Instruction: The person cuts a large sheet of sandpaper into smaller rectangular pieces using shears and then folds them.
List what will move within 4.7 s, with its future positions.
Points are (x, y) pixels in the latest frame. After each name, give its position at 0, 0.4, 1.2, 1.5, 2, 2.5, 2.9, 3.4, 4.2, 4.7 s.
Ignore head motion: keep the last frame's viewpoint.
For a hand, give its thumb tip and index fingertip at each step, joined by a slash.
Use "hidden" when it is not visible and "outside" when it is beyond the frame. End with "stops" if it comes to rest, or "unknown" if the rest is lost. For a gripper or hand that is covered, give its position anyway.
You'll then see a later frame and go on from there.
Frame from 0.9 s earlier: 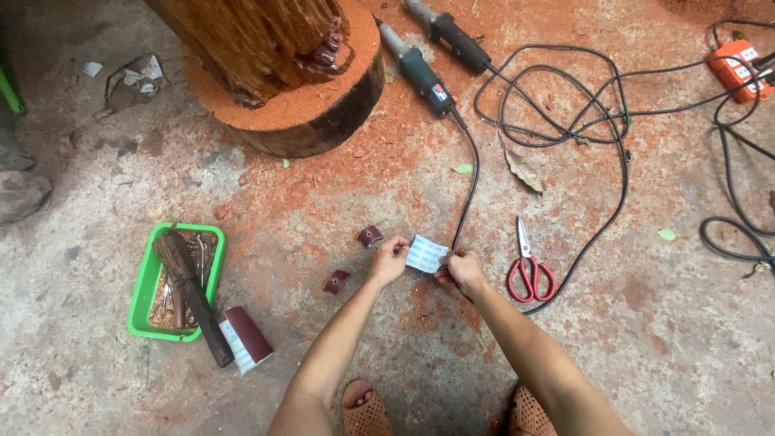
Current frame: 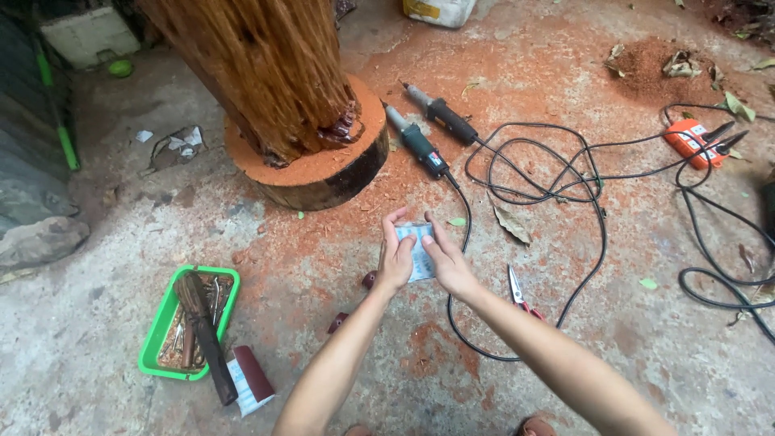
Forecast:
maroon sandpaper piece with blue-white backing: (415, 252) (435, 272) (433, 284) (435, 282) (396, 264) (401, 246) (418, 252) (453, 265) (452, 285) (444, 279)
small torn sandpaper strip: hidden hidden hidden hidden (403, 351) (418, 368) (425, 372) stops
left hand: (410, 237)/(405, 211) (436, 238)/(435, 241) (445, 249)/(433, 259) (444, 253)/(434, 266) (374, 234)/(376, 245) (395, 212)/(396, 223) (426, 236)/(421, 233) (437, 263)/(447, 288) (447, 297)/(440, 302) (446, 289)/(423, 294)
right hand: (426, 236)/(422, 214) (441, 256)/(445, 253) (441, 267)/(458, 275) (450, 277)/(450, 264) (424, 353)/(426, 354) (435, 346)/(429, 337) (429, 270)/(422, 260) (447, 274)/(453, 247) (458, 288)/(471, 276) (454, 277)/(468, 272)

